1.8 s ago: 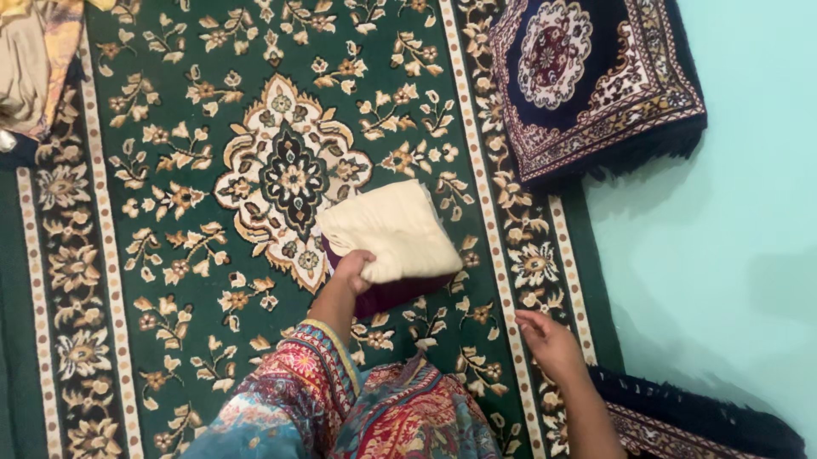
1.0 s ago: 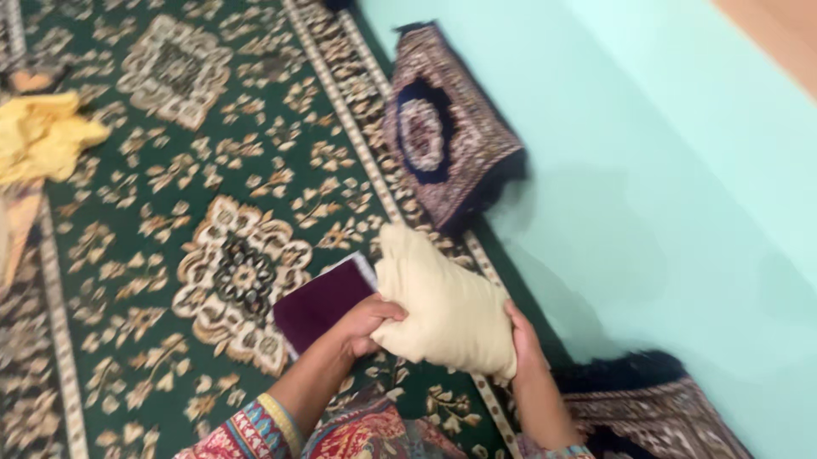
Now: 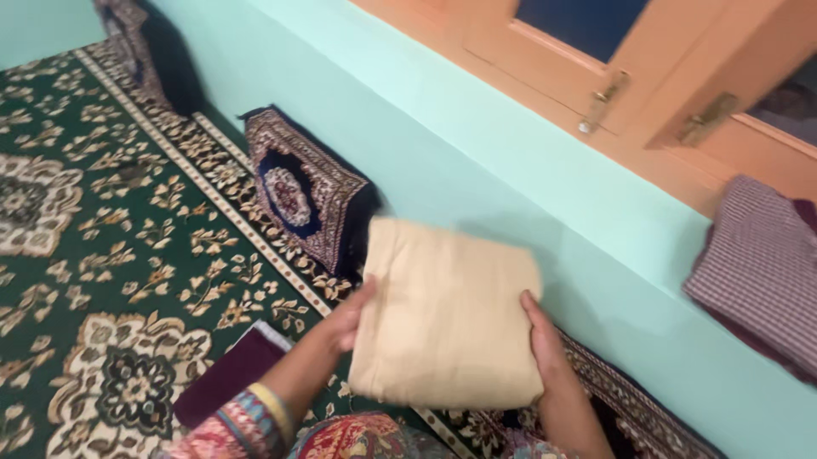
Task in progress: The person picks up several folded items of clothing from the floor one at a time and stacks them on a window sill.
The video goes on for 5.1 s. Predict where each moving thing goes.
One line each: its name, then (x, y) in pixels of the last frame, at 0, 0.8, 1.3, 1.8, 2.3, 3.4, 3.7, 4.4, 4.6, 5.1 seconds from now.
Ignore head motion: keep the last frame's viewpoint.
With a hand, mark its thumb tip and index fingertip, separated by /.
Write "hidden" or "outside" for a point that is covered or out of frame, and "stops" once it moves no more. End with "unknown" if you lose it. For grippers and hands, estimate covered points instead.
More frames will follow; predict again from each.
folded cream garment: (448, 316) (622, 332) (814, 276) outside (784, 278) stops
folded dark purple garment: (230, 377) (230, 377) (230, 377) (230, 377) (230, 377) (230, 377) (230, 377) (286, 373) (287, 370) (285, 358)
left hand: (380, 281)/(410, 291) (617, 301)/(599, 277) outside outside outside (432, 325)/(418, 301) (323, 379)/(305, 370) (282, 409)/(274, 426) (284, 403)/(274, 413) (273, 377)/(270, 374)
right hand: (526, 292)/(502, 291) (744, 362)/(745, 348) outside outside outside (496, 294)/(494, 276) (420, 342)/(417, 328) (406, 353)/(404, 344) (404, 354)/(401, 344) (410, 346)/(407, 335)

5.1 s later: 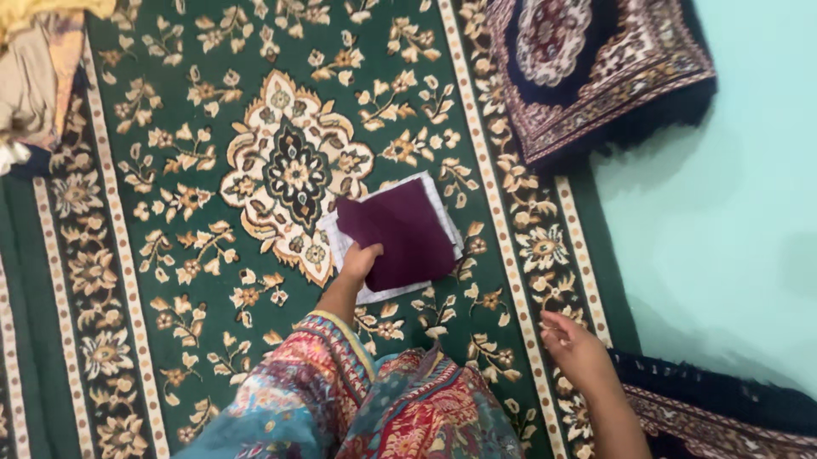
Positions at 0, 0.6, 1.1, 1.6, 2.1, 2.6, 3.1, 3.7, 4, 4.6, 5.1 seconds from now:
folded dark purple garment: (398, 235) (546, 257) (696, 376) (733, 437) outside outside outside stops
left hand: (379, 248)/(377, 238) (495, 247)/(517, 251) (596, 378)/(632, 332) (732, 374)/(744, 345) outside outside outside outside outside outside outside
right hand: (543, 334)/(544, 314) (622, 335)/(578, 311) outside/(800, 400) outside outside unknown

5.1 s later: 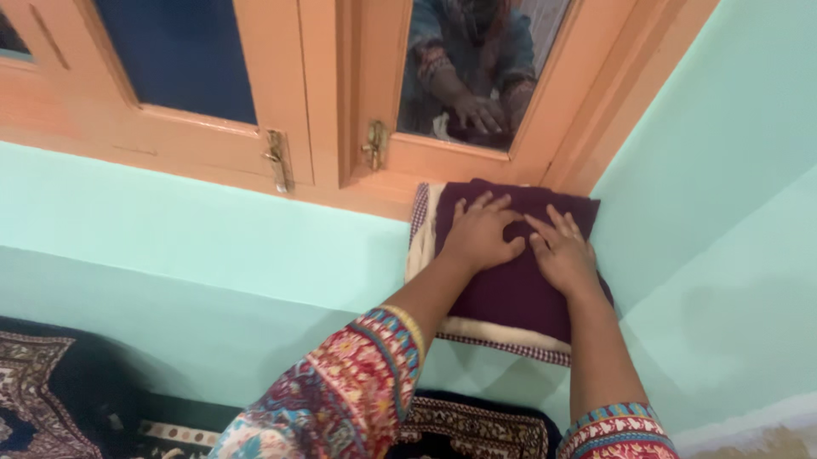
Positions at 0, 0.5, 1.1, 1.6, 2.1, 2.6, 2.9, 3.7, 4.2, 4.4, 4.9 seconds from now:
left hand: (520, 245)/(517, 216) (494, 337)/(523, 261) (479, 314)/(519, 262) (478, 324)/(510, 270) (439, 382)/(464, 336) outside outside outside outside outside outside
right hand: (532, 233)/(529, 213) (563, 236)/(565, 209) (557, 270)/(548, 257) (517, 225)/(527, 201) (471, 269)/(465, 254) (286, 450)/(288, 434) outside outside outside outside outside

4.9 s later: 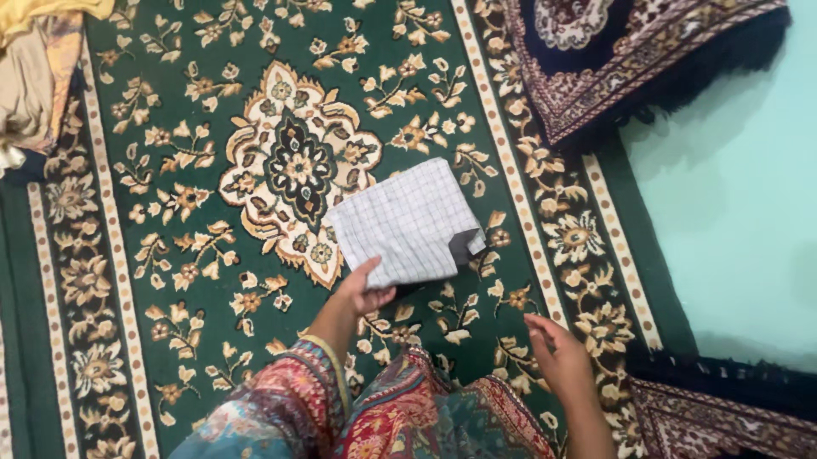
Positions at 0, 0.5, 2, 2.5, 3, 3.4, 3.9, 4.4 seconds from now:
folded white checked garment: (403, 226) (399, 213) outside hidden hidden hidden hidden hidden
left hand: (379, 260)/(382, 269) (364, 232)/(370, 232) outside unknown
right hand: (531, 332)/(528, 317) (540, 341)/(536, 326) outside unknown

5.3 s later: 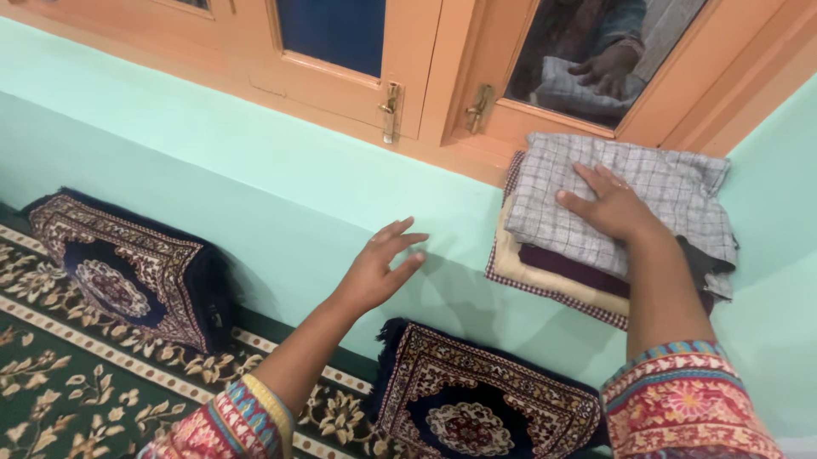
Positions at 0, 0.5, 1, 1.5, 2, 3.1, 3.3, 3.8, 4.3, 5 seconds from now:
folded black garment: outside outside outside outside outside outside outside outside outside (219, 426)
left hand: (422, 261)/(425, 239) (416, 275)/(416, 255) (406, 285)/(406, 266) (355, 304)/(358, 285) (250, 365)/(251, 347) outside outside outside outside (154, 455)/(179, 423)
right hand: (558, 198)/(575, 166) (590, 210)/(622, 187) (551, 208)/(582, 182) (502, 202)/(524, 167) (296, 341)/(300, 306) outside outside outside outside/(225, 458) (332, 364)/(307, 360)

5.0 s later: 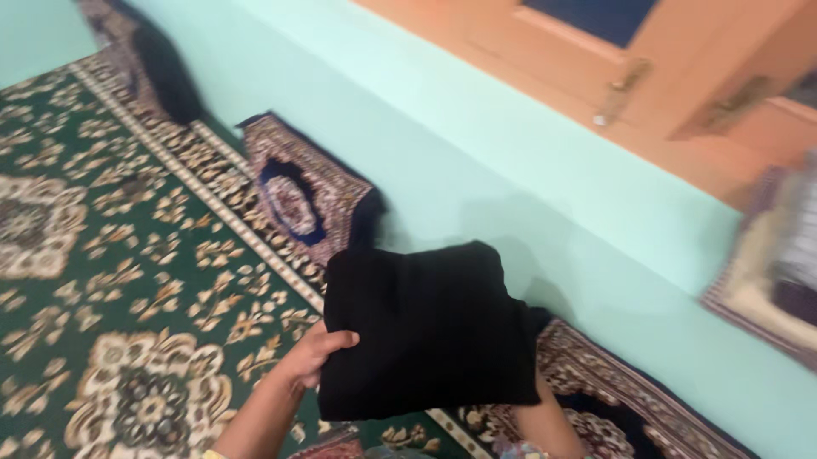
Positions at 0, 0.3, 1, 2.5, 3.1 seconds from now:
folded black garment: (428, 331) (527, 343) outside outside outside
left hand: (356, 335)/(371, 316) (448, 324)/(464, 298) outside outside outside
right hand: (512, 316)/(485, 304) (650, 352)/(612, 337) outside outside outside

